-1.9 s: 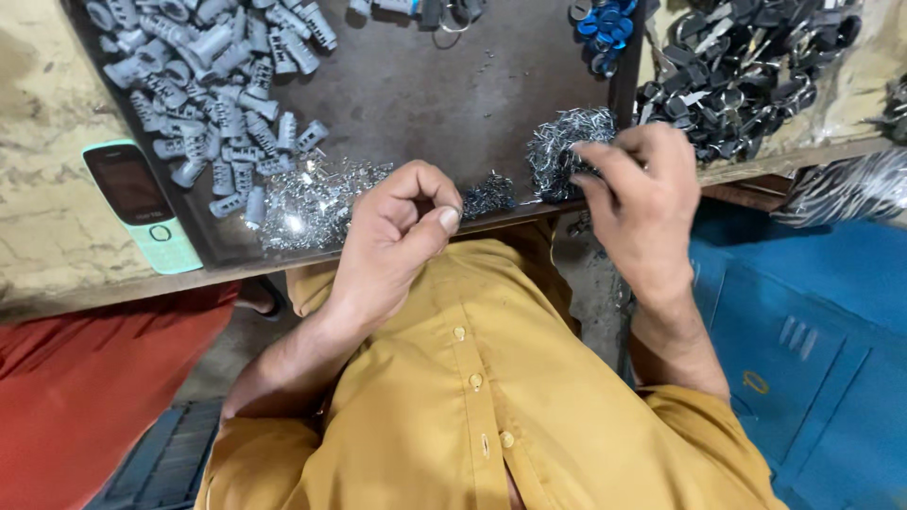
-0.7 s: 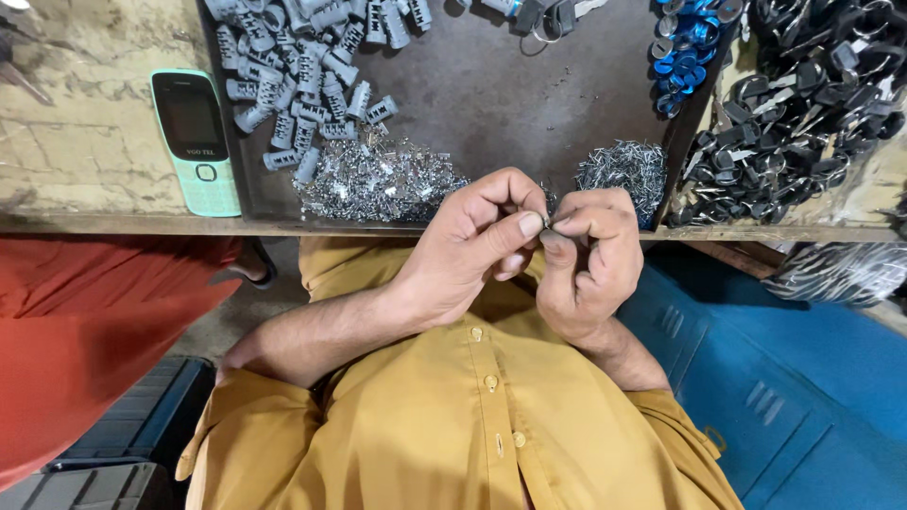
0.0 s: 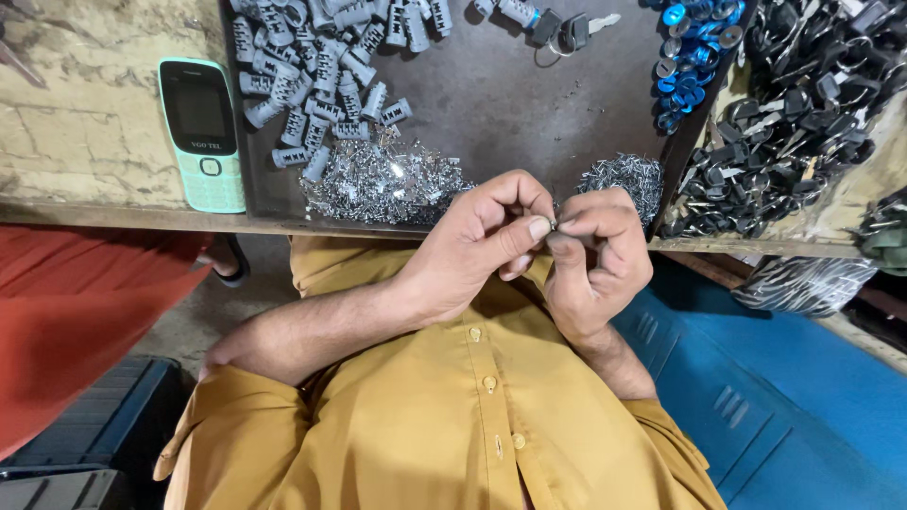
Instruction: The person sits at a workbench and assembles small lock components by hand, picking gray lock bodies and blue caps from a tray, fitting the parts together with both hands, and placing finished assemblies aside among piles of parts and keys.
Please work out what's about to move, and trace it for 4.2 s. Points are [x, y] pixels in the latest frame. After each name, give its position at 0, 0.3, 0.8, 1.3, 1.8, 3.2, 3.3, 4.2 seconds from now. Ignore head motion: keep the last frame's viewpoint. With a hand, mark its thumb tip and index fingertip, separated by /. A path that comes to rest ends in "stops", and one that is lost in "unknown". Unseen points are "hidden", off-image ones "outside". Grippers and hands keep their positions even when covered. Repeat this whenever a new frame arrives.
gray lock body: hidden hidden hidden hidden [440, 103] [499, 236] [497, 239] [506, 231]
tiny metal lock shutter: [554, 227] [551, 230] [541, 224] [474, 191] [435, 183] [487, 234] hidden hidden
left hand: [544, 224]/[543, 224] [544, 225]/[540, 226] [533, 222]/[528, 224] [470, 192]/[463, 198] [433, 185]/[422, 189] [485, 241]/[463, 235] [482, 243]/[458, 238] [496, 237]/[500, 224]
right hand: [553, 230]/[571, 229] [543, 229]/[570, 229] [542, 223]/[565, 216] [471, 68]/[477, 5] [459, 118]/[437, 78] [507, 222]/[495, 203] [508, 227]/[493, 209] [485, 237]/[522, 201]

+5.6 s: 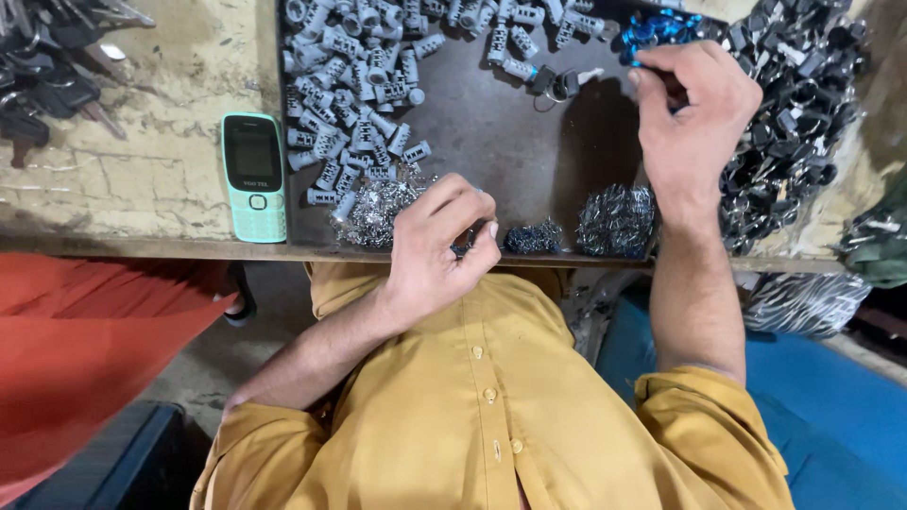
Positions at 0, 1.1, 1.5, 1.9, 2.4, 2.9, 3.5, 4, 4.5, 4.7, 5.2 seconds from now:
gray lock body: [468, 238] [512, 255] [478, 225] [462, 205] hidden hidden [472, 230] [515, 261] [503, 251] [497, 246] hidden
blue lock cap: [636, 61] [528, 183] [490, 226] [475, 207] hidden hidden [485, 233] [525, 263] [514, 253] [509, 248] [504, 248]
black keys with attached lock cylinder: [548, 82] [548, 82] [548, 82] [554, 187] [524, 256] [536, 254] [525, 253] [565, 273] [538, 263] [534, 254] [522, 251]
left hand: [487, 228]/[487, 220] [522, 256]/[525, 216] [487, 231]/[488, 215] [472, 215]/[475, 200] [494, 251]/[510, 227] [505, 262]/[521, 240] [486, 236]/[489, 220] [509, 255]/[526, 254] [508, 261]/[514, 239] [508, 250]/[510, 230] [506, 271]/[513, 242]
right hand: [647, 74]/[647, 62] [503, 277]/[527, 237] [573, 134]/[593, 75] [536, 196]/[547, 176] [526, 252]/[560, 214] [531, 250]/[540, 188] [512, 270]/[512, 230] [499, 275]/[548, 249] [529, 271]/[528, 214] [531, 265]/[522, 212] [550, 245]/[491, 212]

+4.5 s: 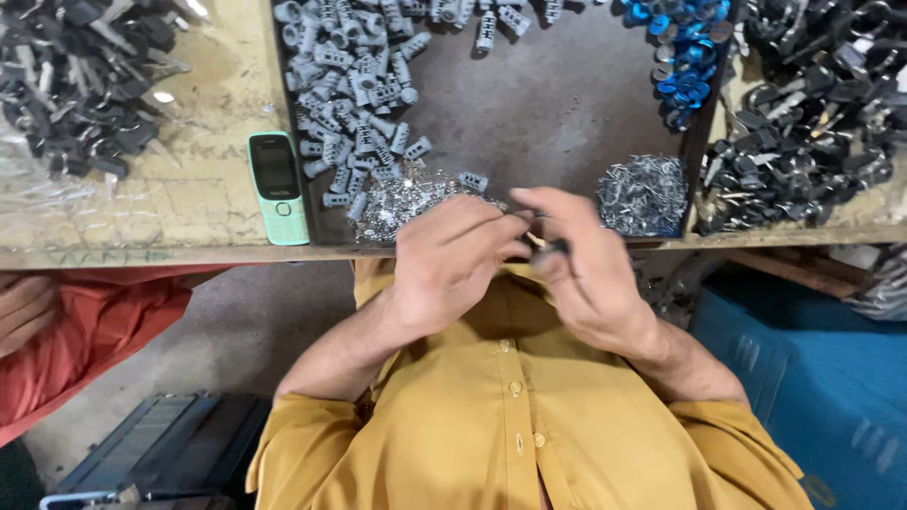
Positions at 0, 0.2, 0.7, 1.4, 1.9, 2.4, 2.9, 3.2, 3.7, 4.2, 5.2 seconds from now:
black keys with attached lock cylinder: [547, 245] [540, 236] [530, 234] [529, 232] hidden hidden hidden hidden hidden hidden hidden
tiny metal lock shutter: hidden hidden hidden hidden hidden hidden hidden [488, 263] [496, 241] [484, 237] [541, 234]
left hand: [517, 246]/[516, 222] [513, 234]/[512, 213] [512, 256]/[513, 225] [513, 241]/[506, 215] [484, 221]/[458, 173] [424, 208]/[418, 198] [430, 226]/[420, 212] [481, 266]/[480, 260] [489, 246]/[482, 244] [479, 241]/[466, 239] [530, 230]/[524, 232]
right hand: [538, 254]/[531, 196] [535, 247]/[525, 193] [553, 225]/[497, 198] [527, 239]/[532, 236] outside [454, 218]/[447, 207] [481, 202]/[462, 190] [499, 264]/[496, 256] [548, 193]/[560, 167] [589, 130]/[585, 120] [556, 236]/[555, 227]

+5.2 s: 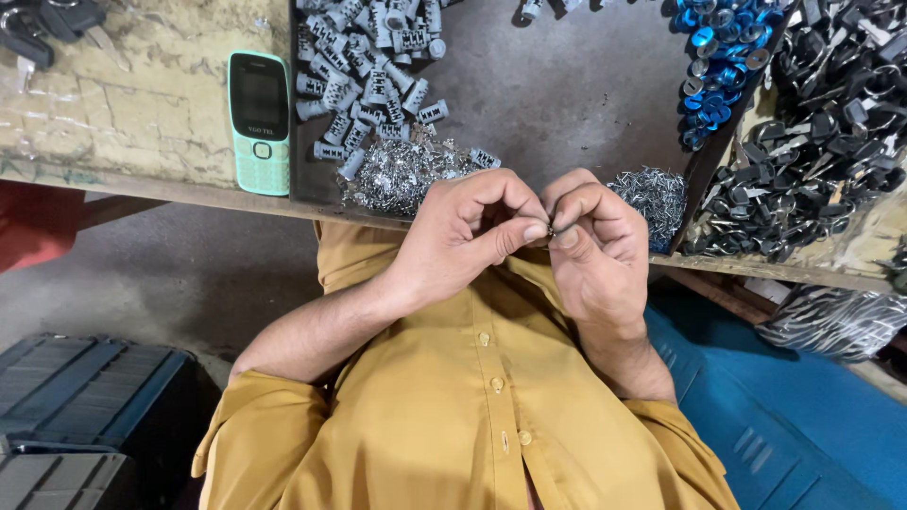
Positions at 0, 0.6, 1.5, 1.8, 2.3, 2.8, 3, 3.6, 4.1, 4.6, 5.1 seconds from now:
tiny metal lock shutter: [548, 231] [555, 235] [539, 222] [542, 233] [564, 251] [555, 237] [554, 239] [552, 238] [555, 238] [509, 197] [464, 199]
left hand: [539, 226]/[529, 226] [546, 233]/[535, 226] [537, 221]/[532, 224] [536, 232]/[531, 234] [557, 248]/[549, 251] [544, 226]/[545, 234] [545, 228]/[545, 235] [545, 233]/[545, 235] [547, 235]/[544, 235] [501, 201]/[498, 203] [459, 197]/[452, 200]
right hand: [566, 237]/[563, 226] [571, 240]/[567, 228] [648, 222]/[665, 199] [673, 222]/[682, 219] [652, 233]/[649, 233] [554, 239]/[576, 240] [556, 238]/[576, 239] [555, 237]/[567, 233] [557, 241]/[576, 236] [591, 110]/[608, 92] [502, 61]/[503, 39]

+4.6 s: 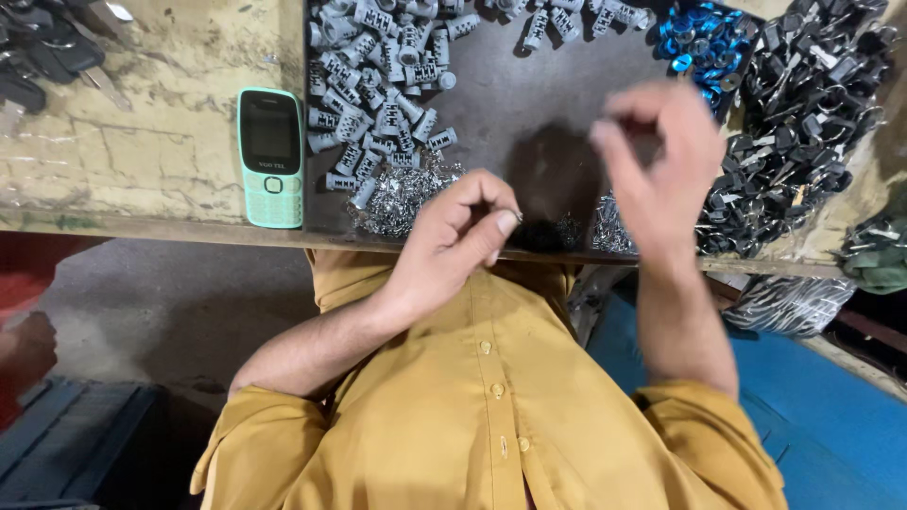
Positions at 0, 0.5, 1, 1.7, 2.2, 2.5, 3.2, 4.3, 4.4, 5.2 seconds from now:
gray lock body: hidden [506, 86] [542, 222] [538, 249] [525, 253] [533, 243] [498, 225] [539, 238] [536, 242] [510, 227]
blue lock cap: hidden hidden hidden hidden hidden hidden hidden [548, 235] [548, 240] [520, 230]
tiny metal lock shutter: [517, 217] [476, 221] [515, 239] [527, 251] hidden hidden hidden hidden hidden hidden
left hand: [510, 221]/[507, 223] [472, 220]/[464, 222] [508, 239]/[501, 239] [523, 254]/[508, 252] [514, 257]/[492, 251] [516, 244]/[505, 243] [514, 228]/[514, 221] [538, 257]/[534, 246] [538, 257]/[535, 247] [528, 240]/[528, 222]
right hand: [587, 133]/[604, 118] [506, 91]/[509, 73] [536, 233]/[545, 214] [547, 240]/[541, 225] [536, 241]/[531, 230] [541, 236]/[542, 222] [605, 147]/[622, 139] [552, 251]/[559, 225] [551, 253]/[556, 231] [724, 217]/[753, 182]

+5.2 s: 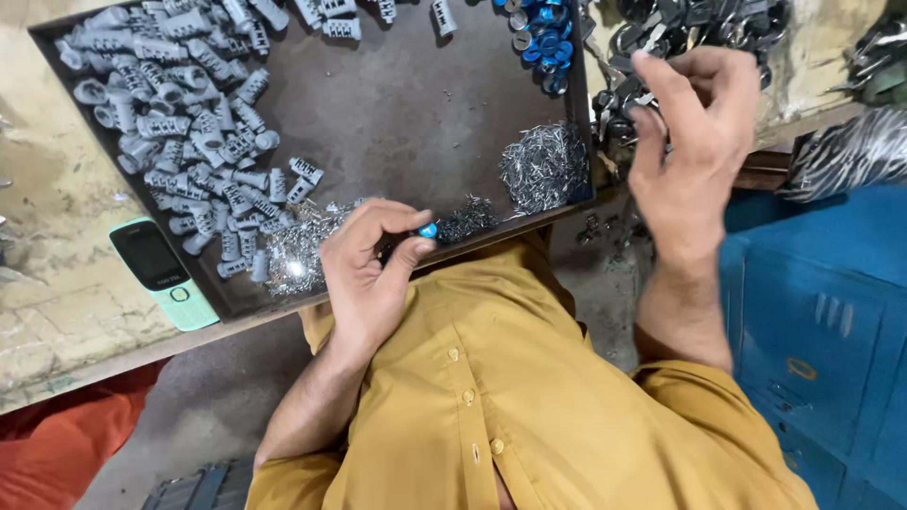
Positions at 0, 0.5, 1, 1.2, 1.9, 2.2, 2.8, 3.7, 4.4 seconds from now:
gray lock body: [417, 231] [419, 223] [417, 227] [421, 230] [392, 182] [381, 163] [336, 141] stops
blue lock cap: [428, 229] [430, 220] [428, 224] [431, 227] [440, 229] [395, 160] [347, 127] stops
pair of black keys on a ring: hidden [733, 61] [706, 78] [700, 119] [473, 235] [424, 151] [372, 102] stops
left hand: [434, 237]/[423, 221] [432, 228]/[423, 210] [430, 227]/[424, 213] [424, 233]/[431, 218] [423, 262]/[416, 237] [367, 237]/[327, 214] [328, 240]/[311, 234] [315, 247]/[299, 242] [360, 261]/[347, 251]
right hand: [644, 118]/[643, 70] [729, 61]/[747, 57] [712, 77]/[717, 54] [717, 126]/[692, 112] [444, 240]/[455, 231] [409, 158]/[405, 148] [389, 202]/[369, 191] [391, 235]/[370, 228] [405, 226]/[380, 210]

